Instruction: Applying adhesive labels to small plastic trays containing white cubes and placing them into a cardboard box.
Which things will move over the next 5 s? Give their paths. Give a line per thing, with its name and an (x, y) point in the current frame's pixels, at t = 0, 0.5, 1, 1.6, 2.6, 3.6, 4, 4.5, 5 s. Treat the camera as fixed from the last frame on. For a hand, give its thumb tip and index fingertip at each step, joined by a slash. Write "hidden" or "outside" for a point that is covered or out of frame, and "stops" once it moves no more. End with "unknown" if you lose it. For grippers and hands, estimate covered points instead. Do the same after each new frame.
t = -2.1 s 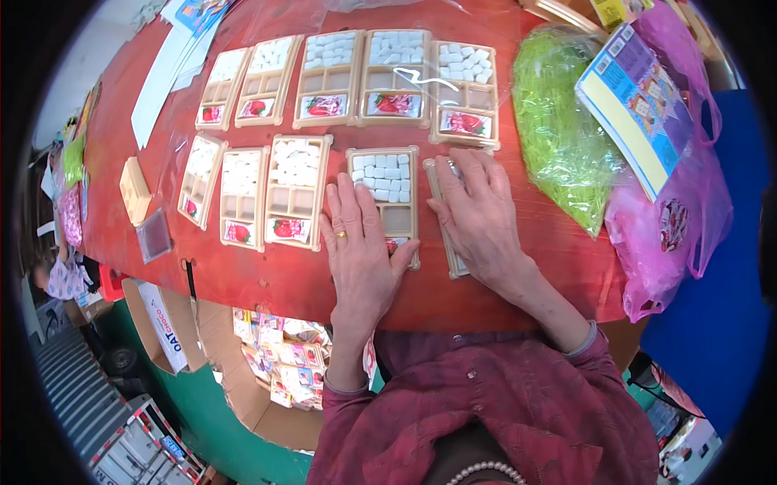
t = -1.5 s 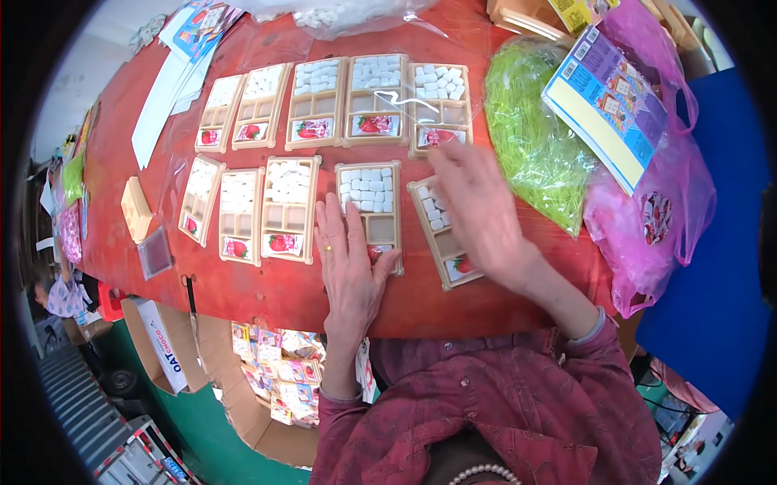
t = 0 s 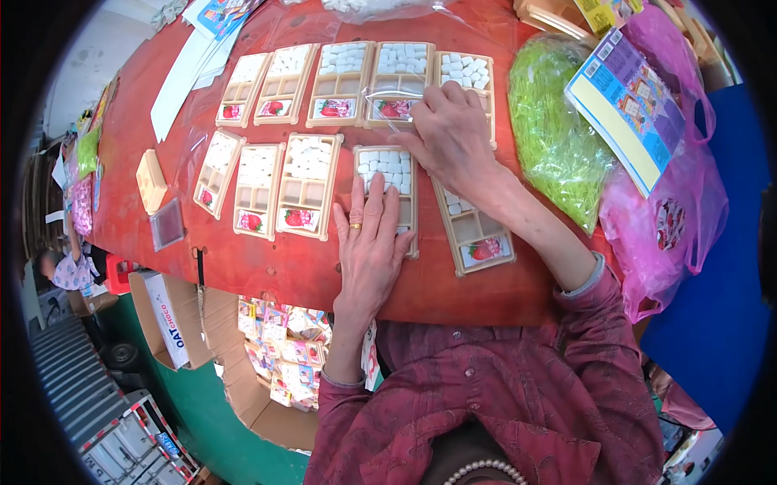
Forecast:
clear plastic lid: (407, 95) (453, 68) (508, 41) (466, 78) (470, 96) (480, 91) stops
clear plastic lid: hidden hidden hidden hidden (438, 12) (443, 27) (410, 61) (396, 80) (394, 76)
left hand: (409, 234)/(394, 191) (387, 238)/(378, 196) (425, 123)/(430, 113) (446, 107)/(443, 92) (473, 142)/(473, 93) (413, 106)/(401, 81) (367, 114)/(361, 96) (386, 113)/(374, 92) (405, 120)/(402, 87)
right hand: (401, 135)/(421, 123) (437, 132)/(432, 125) (546, 73)/(533, 84) (487, 85)/(483, 92) (463, 43)/(467, 28) (463, 38)/(465, 39) (428, 58)/(428, 63) (418, 73)/(435, 53) (412, 103)/(416, 84)

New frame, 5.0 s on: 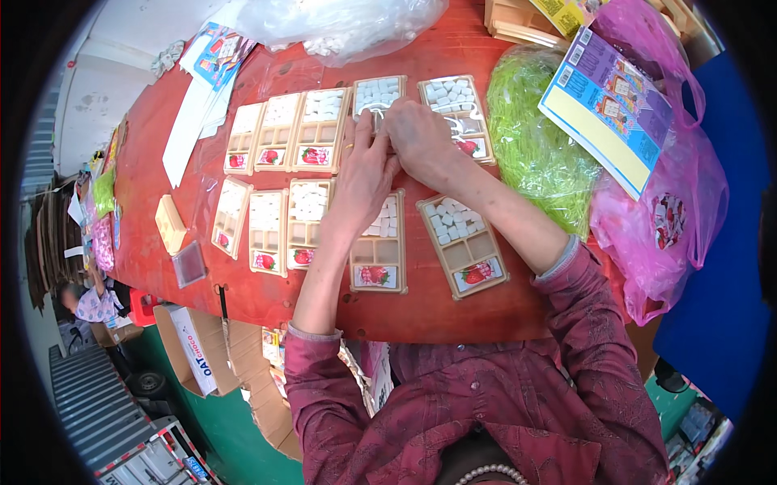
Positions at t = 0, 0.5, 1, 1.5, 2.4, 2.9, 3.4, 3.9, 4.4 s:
clear plastic lid: hidden hidden hidden hidden (296, 76) (303, 76) (276, 76) (318, 118) (326, 128)
left hand: (394, 156)/(387, 125) (398, 165)/(391, 126) (412, 163)/(398, 122) (412, 161)/(398, 122) (269, 78)/(260, 82) (263, 78)/(265, 74) (262, 104)/(260, 88) (308, 169)/(309, 153) (315, 152)/(309, 145)
right hand: (399, 137)/(401, 119) (397, 131)/(392, 117) (401, 118)/(414, 78) (401, 120)/(417, 77) (408, 131)/(419, 84) (408, 133)/(417, 85) (354, 78)/(364, 94) (336, 99)/(343, 98) (350, 111)/(355, 90)

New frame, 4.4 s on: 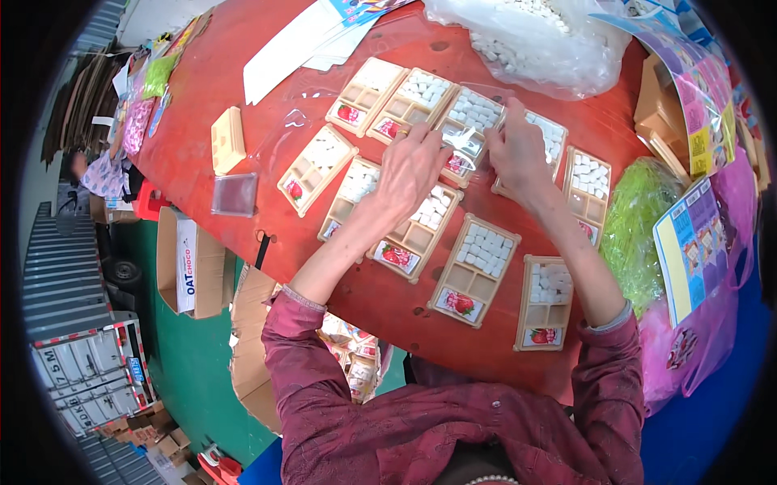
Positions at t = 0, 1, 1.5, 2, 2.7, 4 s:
clear plastic lid: hidden hidden hidden (389, 44) (408, 89) (416, 101)
left hand: (443, 151)/(440, 141) (436, 152)/(439, 138) (414, 92)/(415, 85) (385, 43)/(384, 42) (373, 90)/(376, 97) (425, 123)/(399, 100)
right hand: (494, 130)/(504, 112) (472, 129)/(486, 116) (445, 150)/(476, 108) (442, 157)/(471, 111) unknown

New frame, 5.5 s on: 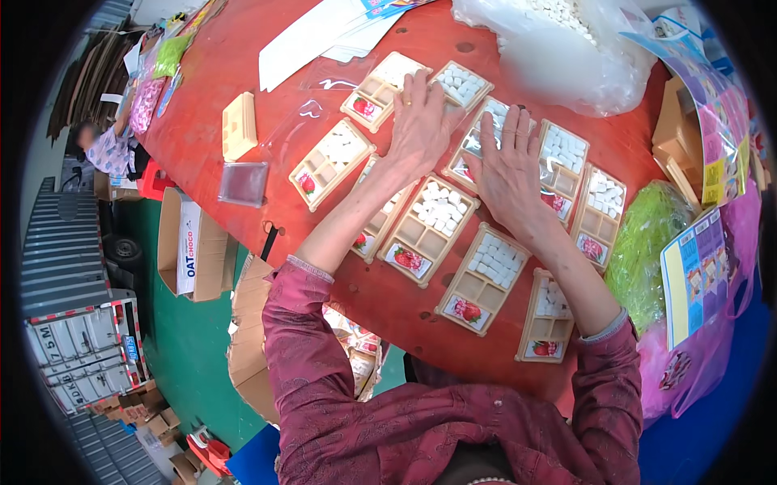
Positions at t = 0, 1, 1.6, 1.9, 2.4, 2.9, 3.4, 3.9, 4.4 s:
clear plastic lid: (328, 80) (313, 67) (367, 77) (368, 84) (380, 88) (380, 93) (384, 92) (377, 92) (377, 92)
clear plastic lid: (295, 124) (295, 124) (295, 124) (295, 124) (295, 124) (295, 124) (295, 124) (297, 124) (284, 108)
left hand: (455, 112)/(436, 81) (304, 47)/(305, 51) (318, 92)/(325, 93) (335, 96)/(342, 97) (351, 99)/(349, 99) (358, 97)/(351, 97) (361, 106)/(357, 95) (299, 146)/(296, 135) (259, 114)/(263, 116)
right hand: (468, 154)/(490, 113) (476, 154)/(494, 114) (406, 89)/(419, 83) (400, 67)/(404, 79) (401, 81)/(430, 69) (400, 94)/(403, 86) (389, 110)/(394, 75) (371, 108)/(388, 74) (370, 100)/(388, 73)

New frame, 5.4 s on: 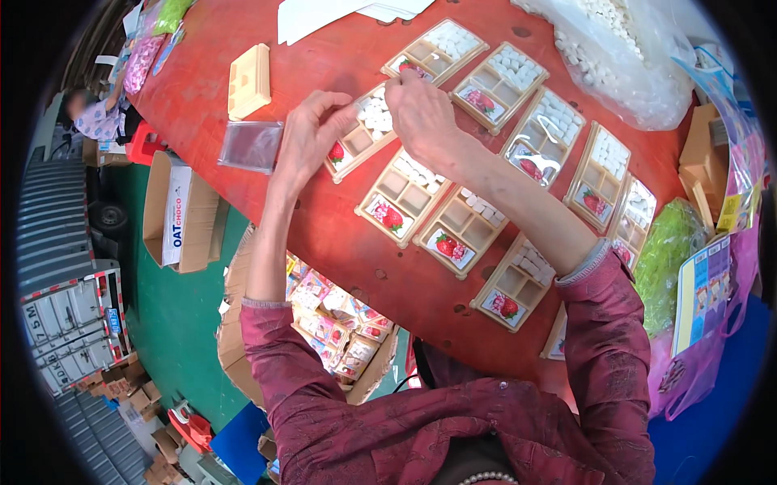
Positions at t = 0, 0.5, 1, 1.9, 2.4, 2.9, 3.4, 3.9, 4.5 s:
stack of clear plastic lids: (250, 145) (250, 145) (250, 145) (250, 145) (243, 148) (269, 210) (460, 331) (474, 384) (469, 372)
left hand: (352, 115)/(347, 101) (377, 151)/(360, 110) (375, 146)/(361, 105) (345, 157)/(329, 122) (268, 161)/(263, 165) (285, 251)/(280, 243) (351, 312)/(360, 221) (413, 324)/(426, 247) (404, 353)/(431, 286)
right hand: (402, 103)/(400, 99) (407, 107)/(406, 102) (402, 120)/(401, 106) (364, 165)/(370, 112) (364, 165)/(369, 112) (353, 147)/(361, 136) (453, 234)/(444, 253) (466, 341)/(472, 321) (441, 374)/(438, 373)

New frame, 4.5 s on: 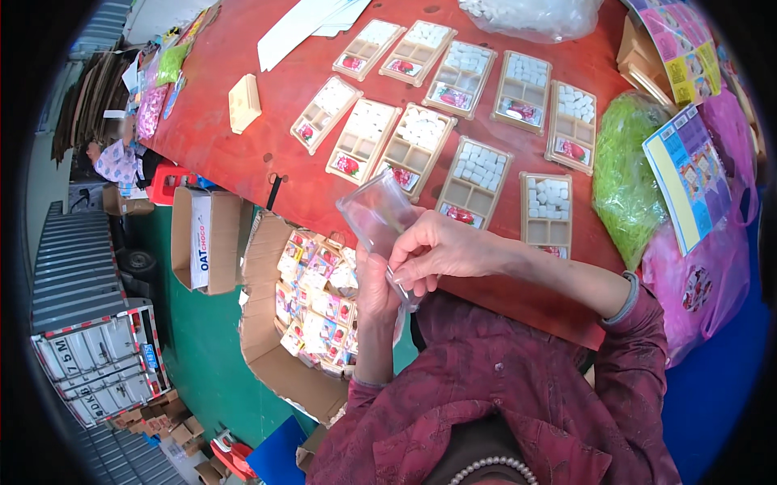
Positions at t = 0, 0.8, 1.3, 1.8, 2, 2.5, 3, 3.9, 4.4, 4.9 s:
stack of clear plastic lids: (386, 233) (391, 223) (396, 228) (310, 202) (302, 190) (307, 189) (302, 189) (302, 198) stops
clear plastic lid: hidden hidden (399, 215) (356, 169) (316, 125) (333, 130) (311, 127) (324, 145) stops
left hand: (355, 256)/(389, 214) (381, 229)/(409, 197) (386, 229)/(413, 210) (284, 196)/(318, 173) (273, 180)/(305, 162) (301, 175)/(309, 166) (294, 174)/(305, 167) (298, 182)/(306, 178) (301, 181)/(313, 174) (266, 194)/(312, 175)
right hand: (396, 278)/(398, 283) (407, 266)/(417, 268) (407, 231)/(415, 240) (389, 166)/(393, 180) (379, 131)/(378, 140) (383, 134)/(385, 137) (376, 143)/(379, 125) (346, 160)/(359, 118) (339, 161)/(352, 118) (309, 192)/(319, 180)

